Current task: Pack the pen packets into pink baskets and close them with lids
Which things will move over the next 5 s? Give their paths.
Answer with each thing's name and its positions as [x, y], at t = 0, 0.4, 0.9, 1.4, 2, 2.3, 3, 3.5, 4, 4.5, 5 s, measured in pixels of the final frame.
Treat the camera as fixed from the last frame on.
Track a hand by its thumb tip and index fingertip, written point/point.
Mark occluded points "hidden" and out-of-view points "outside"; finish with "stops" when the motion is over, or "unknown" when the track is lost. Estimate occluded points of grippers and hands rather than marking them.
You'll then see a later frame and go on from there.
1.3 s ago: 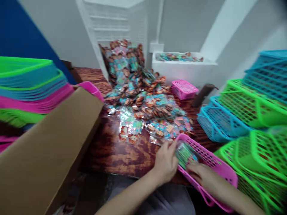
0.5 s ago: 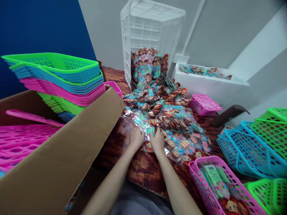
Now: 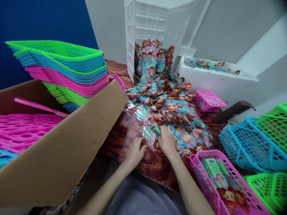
stack of green pen packets: [155, 131] [147, 149] [151, 163] [149, 168] [149, 171] [154, 175] [144, 167] [141, 168] [142, 173] stops
green pen packet: hidden [154, 138] [154, 138] [154, 138] [154, 138] [154, 138] [143, 147] [141, 155] [140, 161] hidden hidden
green pen packet: hidden hidden hidden hidden hidden hidden [151, 138] [151, 138] [148, 149] [149, 154] [148, 162]
left hand: [144, 145]/[145, 139] [139, 153]/[141, 139] [140, 164]/[142, 150] [139, 171]/[142, 155] [140, 174]/[141, 154] [146, 173]/[149, 171] [135, 165]/[141, 161] [134, 163]/[138, 162] [134, 166]/[139, 165] [132, 167]/[137, 167] [132, 169]/[135, 171]
right hand: [161, 137]/[158, 130] [155, 153]/[148, 149] [162, 170]/[154, 157] [164, 177]/[153, 163] [163, 181]/[150, 166] [158, 175]/[151, 169] [147, 153]/[146, 144] [149, 159]/[146, 158] [154, 153]/[153, 147] [157, 161]/[160, 156] [158, 168]/[155, 168]

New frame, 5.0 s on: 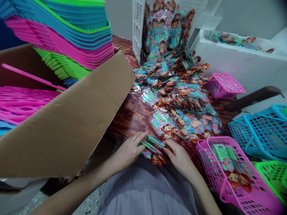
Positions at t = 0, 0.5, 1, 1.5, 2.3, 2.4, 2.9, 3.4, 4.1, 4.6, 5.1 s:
green pen packet: [161, 124] [161, 124] [161, 124] [158, 125] [156, 135] [155, 135] [154, 141] [152, 135] hidden hidden hidden
green pen packet: hidden hidden hidden hidden [162, 123] [162, 123] [162, 123] [162, 123] [162, 125] [157, 128] [150, 141]
left hand: [139, 148]/[142, 150] [140, 148]/[143, 150] [143, 147]/[153, 142] unknown
right hand: [165, 149]/[162, 149] [159, 158]/[157, 149] [161, 137]/[159, 141] [163, 131]/[162, 129] [165, 143]/[159, 136] [166, 143]/[157, 135] [161, 147]/[157, 143] [161, 137]/[156, 133] [164, 129]/[160, 116] [159, 130]/[162, 125] [158, 146]/[151, 136]

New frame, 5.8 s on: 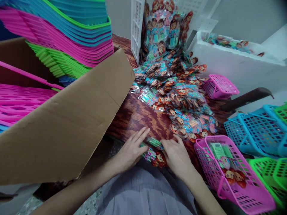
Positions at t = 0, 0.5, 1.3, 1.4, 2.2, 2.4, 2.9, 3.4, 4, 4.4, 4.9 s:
stack of green pen packets: [152, 153] [153, 156] [156, 147] [154, 146] [154, 146] [153, 145] [150, 147] [147, 146] [139, 130] stops
green pen packet: [149, 98] [149, 98] [149, 98] [149, 98] [147, 97] [147, 100] [149, 124] [149, 127] [147, 127] [149, 128] [151, 129]
green pen packet: hidden hidden hidden hidden hidden [148, 94] [146, 110] [143, 109] [144, 113] [146, 116] [147, 109]
left hand: [140, 151]/[148, 150] [137, 154]/[149, 151] [146, 143]/[159, 132] [145, 142]/[158, 133] [146, 148]/[152, 138] [145, 148]/[151, 139] [143, 151]/[149, 141] [140, 150]/[146, 139] [131, 136]/[135, 128] [133, 136]/[135, 128] [134, 137]/[136, 129]
right hand: [168, 149]/[160, 145] [165, 156]/[157, 140] [160, 143]/[154, 134] [160, 140]/[155, 134] [146, 101]/[151, 93] [145, 107]/[147, 100] [154, 111]/[150, 105] [152, 111]/[146, 108] [154, 116]/[148, 113] [156, 119]/[149, 115] [150, 114]/[149, 113]

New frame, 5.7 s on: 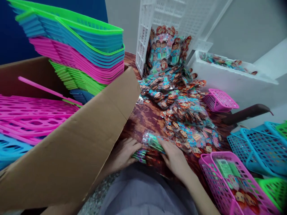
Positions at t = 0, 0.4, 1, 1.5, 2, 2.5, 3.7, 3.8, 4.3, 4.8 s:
stack of green pen packets: [141, 156] [142, 159] [141, 158] [140, 158] [143, 159] [145, 159] [149, 162] [148, 161] stops
green pen packet: [156, 143] [155, 144] [173, 148] [144, 146] [148, 152] [149, 153] [150, 152] hidden hidden hidden
green pen packet: [151, 139] [152, 140] [160, 143] [160, 143] [160, 143] [160, 143] [160, 143] [158, 143] [159, 137] [170, 134]
left hand: [135, 157]/[143, 150] [133, 160]/[145, 151] [131, 160]/[144, 151] [128, 160]/[139, 151] [127, 160]/[141, 153] [128, 160]/[141, 153] [136, 159]/[145, 155] [135, 160]/[145, 154] [134, 162]/[148, 149] [135, 162]/[148, 149]
right hand: [166, 151]/[158, 138] [161, 151]/[156, 142] [175, 142]/[168, 143] [147, 151]/[145, 142] [156, 157]/[152, 148] [156, 157]/[150, 149] [157, 155]/[149, 148] [161, 147]/[157, 140] [165, 142]/[163, 138] [173, 132]/[170, 132]

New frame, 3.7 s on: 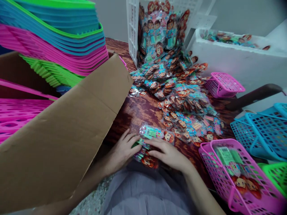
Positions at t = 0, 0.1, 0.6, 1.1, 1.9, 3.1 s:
green pen packet: [157, 134] [154, 134] [156, 129] [165, 125] [151, 131] [149, 138]
left hand: [133, 152]/[141, 147] [132, 152]/[142, 147] [131, 154]/[144, 141] [132, 155]/[144, 141] [131, 155]/[143, 142] [136, 154]/[147, 138]
right hand: [153, 146]/[145, 140] [157, 138]/[154, 131] [162, 133]/[160, 130] [169, 122]/[166, 123] [156, 135]/[151, 129] [149, 139]/[144, 139]

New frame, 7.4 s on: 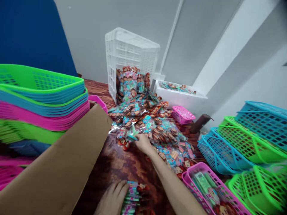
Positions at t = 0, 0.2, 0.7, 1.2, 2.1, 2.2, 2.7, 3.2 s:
stack of green pen packets: [132, 198] [133, 200] [133, 203] [133, 195] [131, 202] [132, 203] [132, 202] [135, 204]
green pen packet: [133, 137] [144, 144] [140, 155] [144, 152] [130, 160] [134, 158] [134, 179] [132, 183]
left hand: outside/[129, 185] outside/[130, 186] outside/[131, 187] [119, 206]/[130, 186] outside/[131, 189] outside/[131, 189] outside/[131, 190] outside/[132, 183]
right hand: [135, 141]/[135, 140] [144, 150]/[143, 147] [135, 151]/[137, 150] [149, 153]/[145, 152] [134, 165]/[132, 161] [137, 164]/[133, 158] [142, 183]/[133, 178] [137, 185]/[131, 185]

